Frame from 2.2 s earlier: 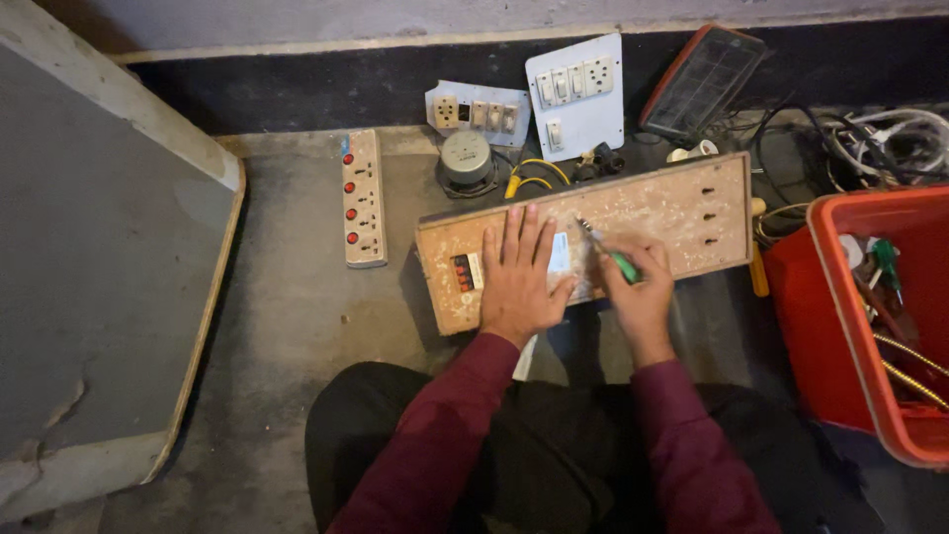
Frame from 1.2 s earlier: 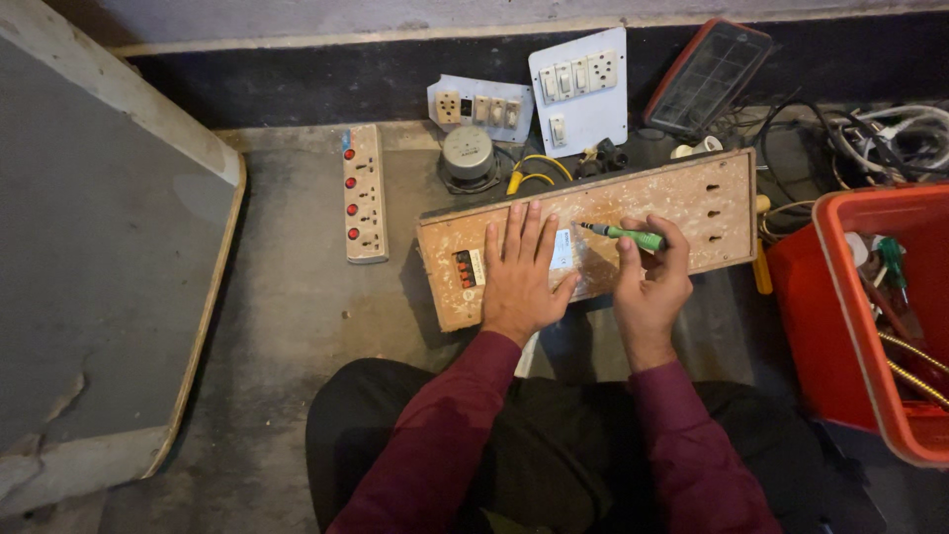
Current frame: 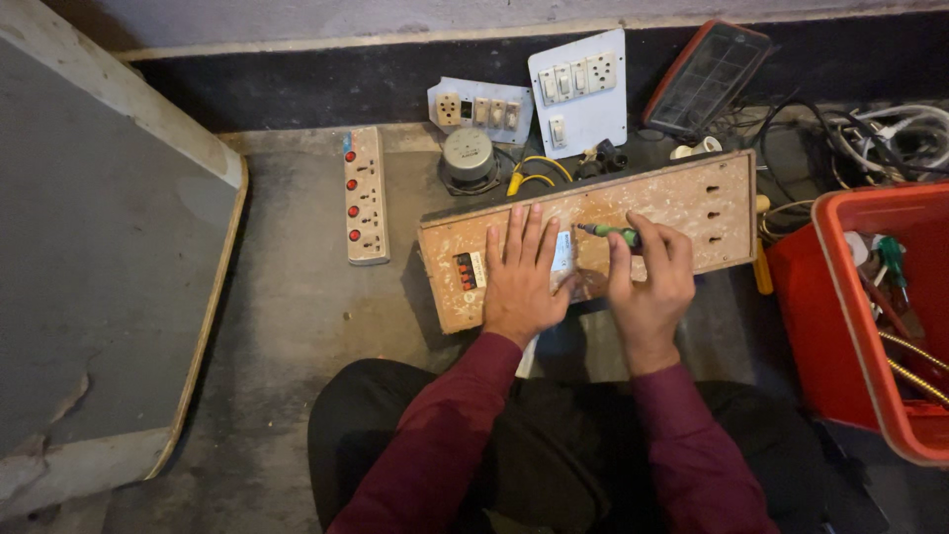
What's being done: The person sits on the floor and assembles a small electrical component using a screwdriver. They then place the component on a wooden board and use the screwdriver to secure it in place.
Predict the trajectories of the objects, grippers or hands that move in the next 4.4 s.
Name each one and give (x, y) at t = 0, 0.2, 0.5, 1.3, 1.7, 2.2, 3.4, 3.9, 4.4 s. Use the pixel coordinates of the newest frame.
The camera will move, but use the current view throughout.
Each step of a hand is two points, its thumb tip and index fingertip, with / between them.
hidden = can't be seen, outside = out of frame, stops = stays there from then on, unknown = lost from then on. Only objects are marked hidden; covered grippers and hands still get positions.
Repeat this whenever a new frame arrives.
right hand: (618, 236)/(634, 216) (619, 237)/(639, 216) (613, 238)/(632, 225) (627, 238)/(643, 220) (623, 239)/(645, 228) (618, 241)/(637, 229) (623, 243)/(637, 224) (630, 241)/(646, 224) (640, 241)/(655, 216)

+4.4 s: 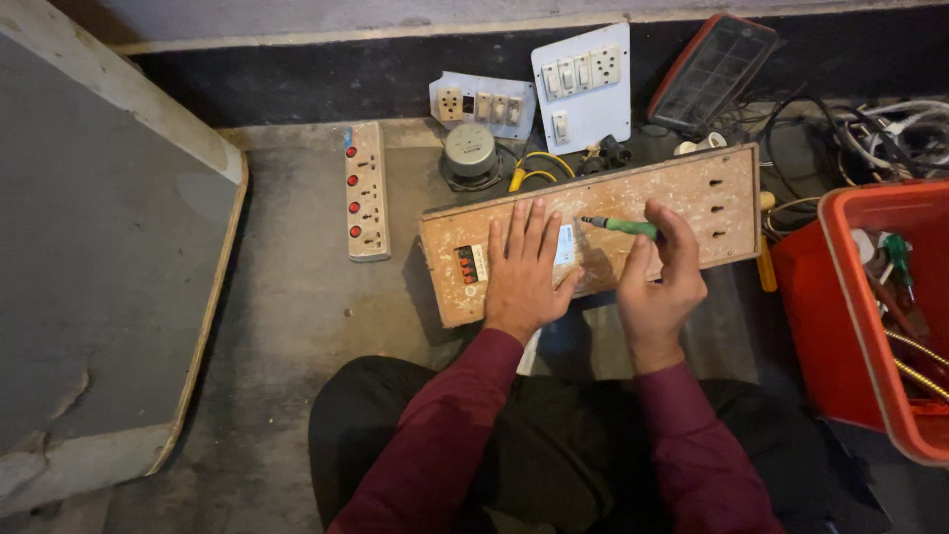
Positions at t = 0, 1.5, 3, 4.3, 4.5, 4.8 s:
green-handled screwdriver: (621, 225) (615, 236) (609, 252) (583, 259) (583, 260) (600, 255)
left hand: (579, 274)/(553, 212) (579, 274)/(554, 211) (566, 259)/(562, 232) (554, 261)/(562, 247) (552, 262)/(561, 245) (559, 259)/(556, 226)
right hand: (645, 235)/(660, 210) (624, 243)/(634, 219) (610, 249)/(610, 244) (571, 264)/(580, 252) (572, 266)/(579, 251) (597, 258)/(604, 241)

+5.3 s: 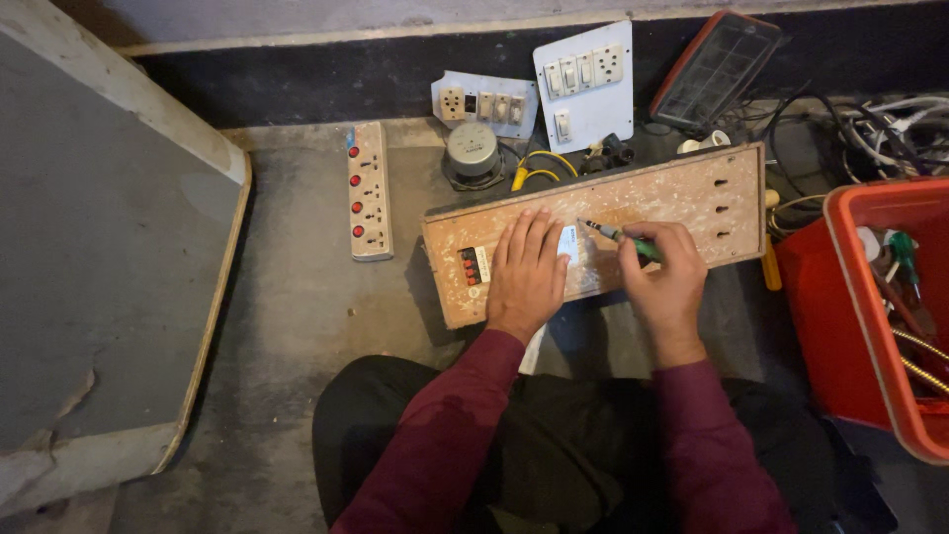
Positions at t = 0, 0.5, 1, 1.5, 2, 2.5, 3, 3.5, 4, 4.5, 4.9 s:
green-handled screwdriver: (621, 237) (615, 231) (613, 223) (611, 221) (618, 217) (616, 222) (620, 222) (616, 223) (620, 218) (613, 224) (622, 221)
right hand: (626, 239)/(633, 231) (634, 230)/(647, 207) (623, 229)/(643, 212) (624, 232)/(633, 212) (642, 228)/(651, 203) (632, 227)/(650, 214) (638, 226)/(654, 205) (630, 227)/(650, 214) (635, 224)/(655, 204) (637, 227)/(636, 223) (641, 224)/(654, 211)

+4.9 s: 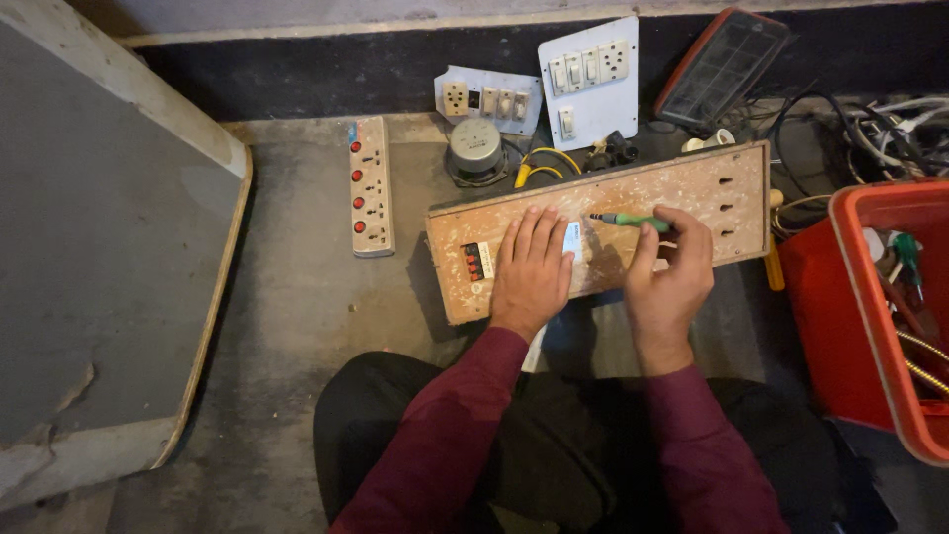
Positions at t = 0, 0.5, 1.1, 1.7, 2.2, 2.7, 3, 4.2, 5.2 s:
green-handled screwdriver: (629, 221) (626, 223) (630, 223) (616, 225) (609, 231) (610, 236) (615, 241) (602, 228) (624, 289)
right hand: (647, 225)/(660, 211) (643, 226)/(663, 204) (649, 223)/(668, 193) (630, 238)/(626, 219) (619, 218)/(637, 244) (601, 246)/(618, 229) (602, 235)/(622, 233) (607, 227)/(628, 241) (612, 282)/(626, 281)

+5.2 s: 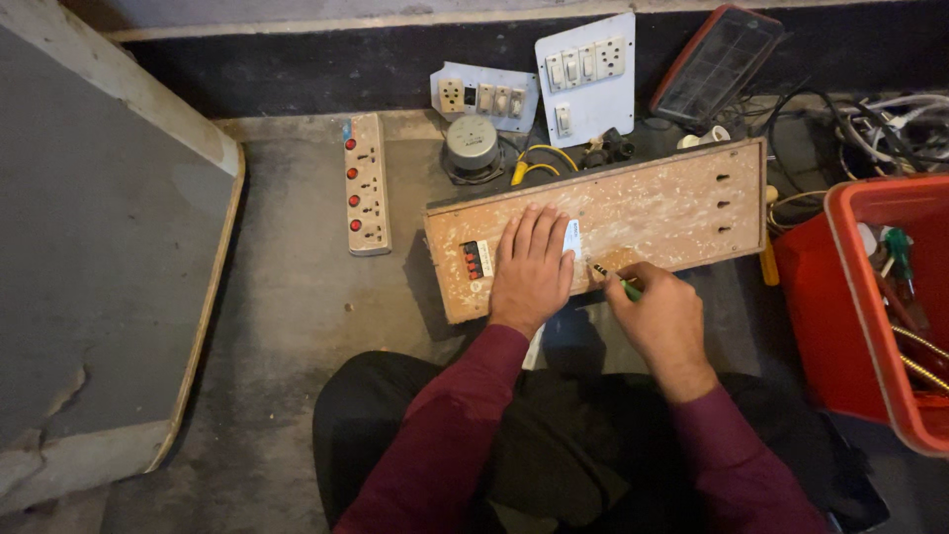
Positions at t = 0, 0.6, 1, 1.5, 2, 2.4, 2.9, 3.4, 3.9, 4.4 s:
green-handled screwdriver: (621, 283) (621, 284) (611, 276) (616, 275) (603, 267) (605, 269) (606, 268) (613, 277) (621, 280) (612, 272)

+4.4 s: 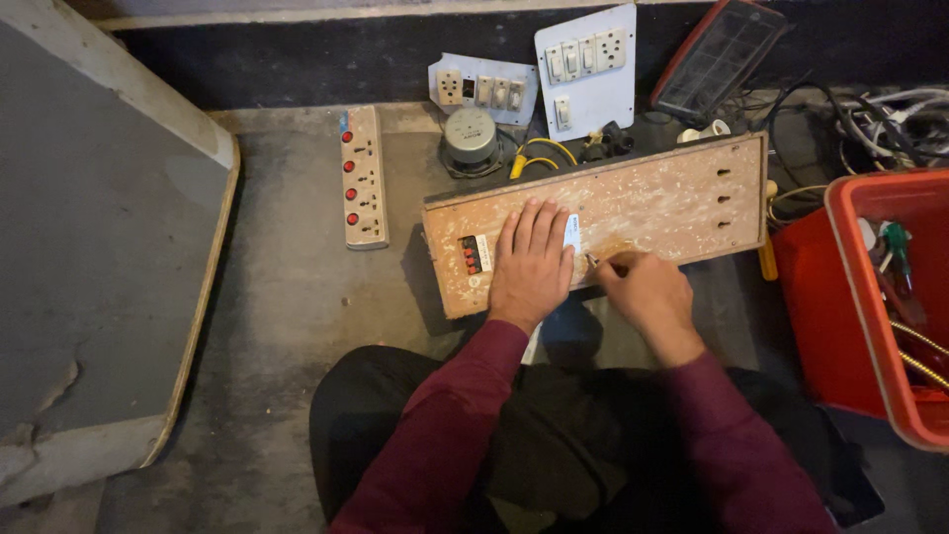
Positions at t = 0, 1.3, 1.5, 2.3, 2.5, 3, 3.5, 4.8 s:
left hand: (572, 250)/(561, 210) (572, 252)/(562, 210) (571, 252)/(560, 212) (583, 272)/(594, 247) (578, 266)/(592, 249) (584, 261)/(584, 232) (586, 277)/(581, 220) (588, 275)/(580, 219)
right hand: (599, 265)/(608, 265) (603, 266)/(598, 281) (599, 261)/(609, 279) (595, 265)/(612, 265) (589, 263)/(606, 257) (625, 265)/(637, 270) (610, 264)/(630, 276) (635, 253)/(642, 253)

